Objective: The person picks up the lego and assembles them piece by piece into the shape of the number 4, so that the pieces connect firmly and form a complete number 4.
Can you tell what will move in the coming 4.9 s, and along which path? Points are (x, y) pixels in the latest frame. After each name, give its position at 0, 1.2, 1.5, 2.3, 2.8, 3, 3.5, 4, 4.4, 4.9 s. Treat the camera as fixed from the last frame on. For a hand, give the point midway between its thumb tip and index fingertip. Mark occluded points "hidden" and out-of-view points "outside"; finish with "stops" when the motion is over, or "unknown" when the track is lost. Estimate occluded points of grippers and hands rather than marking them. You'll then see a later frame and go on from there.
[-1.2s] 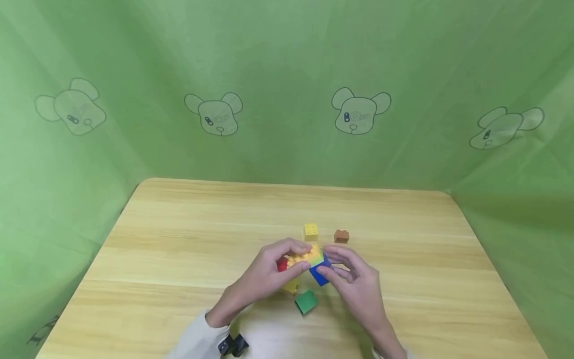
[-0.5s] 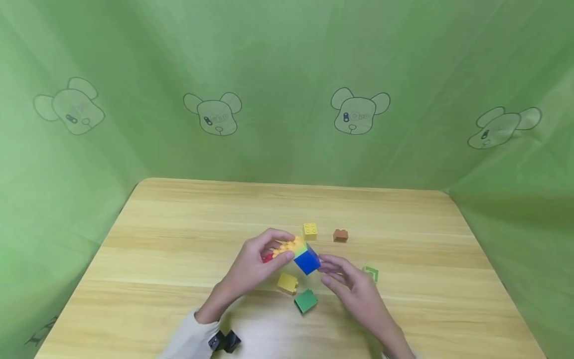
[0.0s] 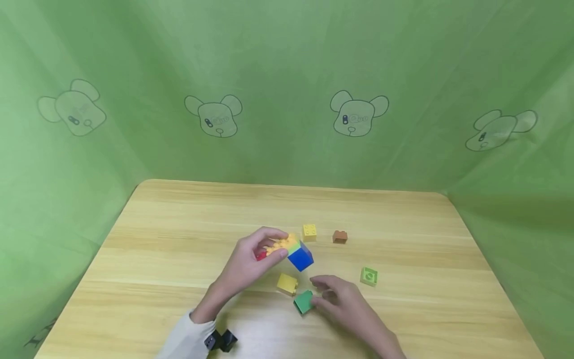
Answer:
lego assembly of red, orange, lime and blue pieces: (286, 247) (286, 246) (286, 244) (288, 244) (292, 246) (292, 246) (294, 247) (296, 249) (294, 258) (297, 260)
dark green lego brick: (305, 302) (315, 289) (315, 284) (325, 266) (326, 267) (326, 267) (325, 268) (328, 269) (310, 291) (310, 302)
left hand: (301, 244) (299, 242) (299, 240) (304, 236) (308, 238) (309, 238) (308, 245) (312, 246) (315, 254) (308, 249)
right hand: (323, 287) (323, 284) (326, 280) (341, 263) (341, 261) (340, 261) (337, 263) (338, 262) (320, 268) (323, 264)

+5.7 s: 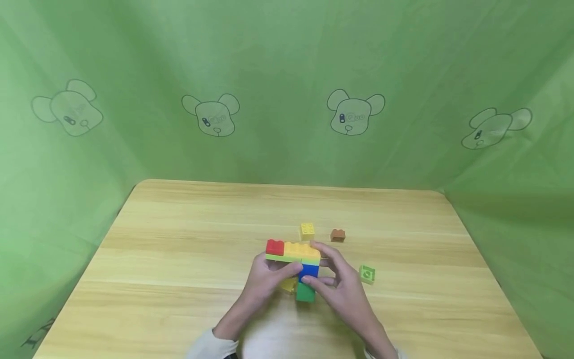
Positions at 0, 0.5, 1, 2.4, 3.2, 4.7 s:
lego assembly of red, orange, lime and blue pieces: (298, 254) (284, 251) (274, 246) (275, 243) (281, 251) (294, 260)
dark green lego brick: (306, 291) (294, 288) (283, 285) (279, 282) (282, 291) (286, 295)
yellow lego brick: (288, 285) (288, 285) (294, 283) (315, 249) stops
left hand: (313, 255) (304, 251) (293, 247) (293, 244) (300, 253) (314, 259)
right hand: (321, 259) (324, 250) (300, 272) (327, 247) (338, 241) (332, 248)

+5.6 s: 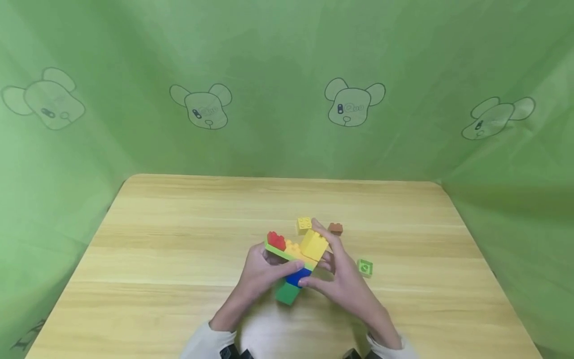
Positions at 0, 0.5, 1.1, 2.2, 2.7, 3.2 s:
lego assembly of red, orange, lime and blue pieces: (292, 254) (291, 252) (290, 248) (305, 250) (310, 248) (310, 248)
dark green lego brick: (288, 293) (287, 292) (289, 286) (305, 287) (311, 286) (311, 287)
yellow lego brick: (314, 245) (313, 245) (312, 240) (327, 242) (333, 242) (334, 243)
left hand: (311, 255) (311, 255) (311, 250) (307, 245) (309, 230) (322, 228)
right hand: (320, 249) (319, 251) (319, 243) (337, 240) (343, 240) (344, 242)

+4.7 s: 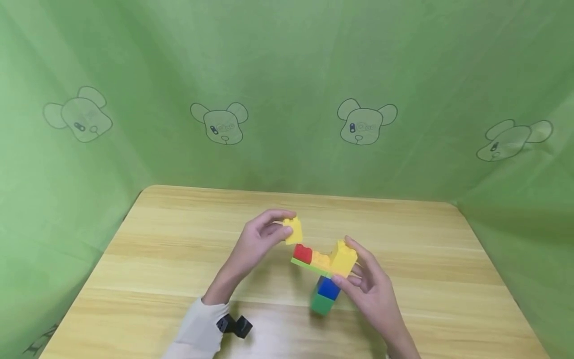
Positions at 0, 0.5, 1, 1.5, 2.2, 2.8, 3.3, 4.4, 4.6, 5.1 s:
lego assembly of red, orange, lime and blue pieces: (319, 264) (321, 268) (318, 276) (316, 278) (315, 279) (316, 279) (317, 277) (314, 271) (314, 270) (305, 269)
dark green lego brick: (321, 304) (324, 311) (329, 321) (330, 328) (329, 330) (332, 330) (332, 330) (323, 316) (322, 312) (310, 312)
yellow lego brick: (343, 257) (344, 259) (340, 263) (337, 263) (337, 265) (340, 264) (339, 263) (337, 258) (337, 259) (327, 259)
yellow lego brick: (292, 230) (307, 246) (303, 256) (300, 256) (295, 256) (297, 257) (298, 256) (298, 249) (298, 248) (289, 247)
left hand: (307, 222) (324, 244) (323, 261) (320, 261) (318, 262) (319, 262) (321, 262) (324, 255) (329, 261) (327, 266)
right hand: (354, 257) (355, 257) (355, 260) (352, 261) (353, 262) (354, 263) (354, 261) (352, 258) (350, 258) (343, 260)

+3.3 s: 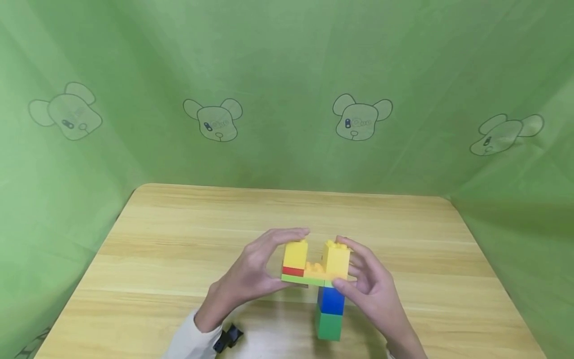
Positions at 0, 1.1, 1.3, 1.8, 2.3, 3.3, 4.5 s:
lego assembly of red, orange, lime and blue pieces: (315, 274) (312, 268) (311, 267) (302, 266) (296, 262) (286, 253) (287, 253)
dark green lego brick: (330, 326) (321, 312) (320, 309) (308, 308) (304, 304) (295, 295) (294, 295)
yellow lego brick: (336, 259) (334, 255) (334, 255) (324, 255) (318, 252) (308, 242) (307, 242)
yellow lego brick: (295, 253) (295, 246) (295, 245) (286, 245) (280, 240) (270, 232) (270, 232)
light green lego brick: hidden hidden hidden (375, 281) (375, 281) (372, 282) (365, 262)
left hand: (318, 258) (321, 251) (327, 258) (324, 263) (319, 259) (310, 250) (309, 249)
right hand: (351, 257) (349, 254) (347, 254) (340, 256) (361, 249) (380, 275) (378, 256)

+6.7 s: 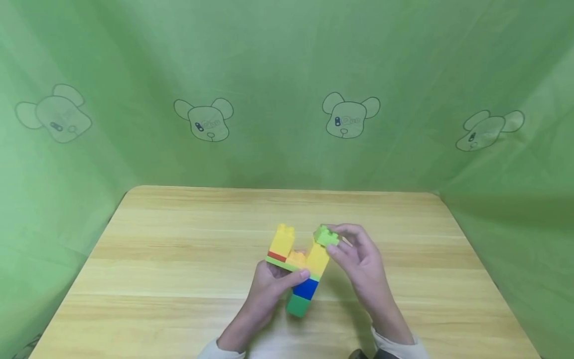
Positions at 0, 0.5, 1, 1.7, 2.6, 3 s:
lego assembly of red, orange, lime and blue pieces: (295, 263) (294, 261) (293, 262) (299, 263) (324, 252) (330, 250)
dark green lego brick: (299, 306) (295, 305) (294, 305) (302, 303) (324, 290) (328, 292)
yellow lego brick: (317, 256) (317, 256) (317, 257) (322, 256) (349, 246) (355, 246)
yellow lego brick: (283, 240) (281, 238) (281, 239) (286, 241) (313, 226) (319, 226)
light green lego brick: (326, 236) (324, 237) (323, 241) (327, 240) (357, 229) (364, 229)
left hand: (318, 260) (316, 258) (316, 261) (320, 257) (318, 250) (327, 238)
right hand: (345, 237) (331, 246) (330, 247) (337, 242) (366, 236) (373, 236)

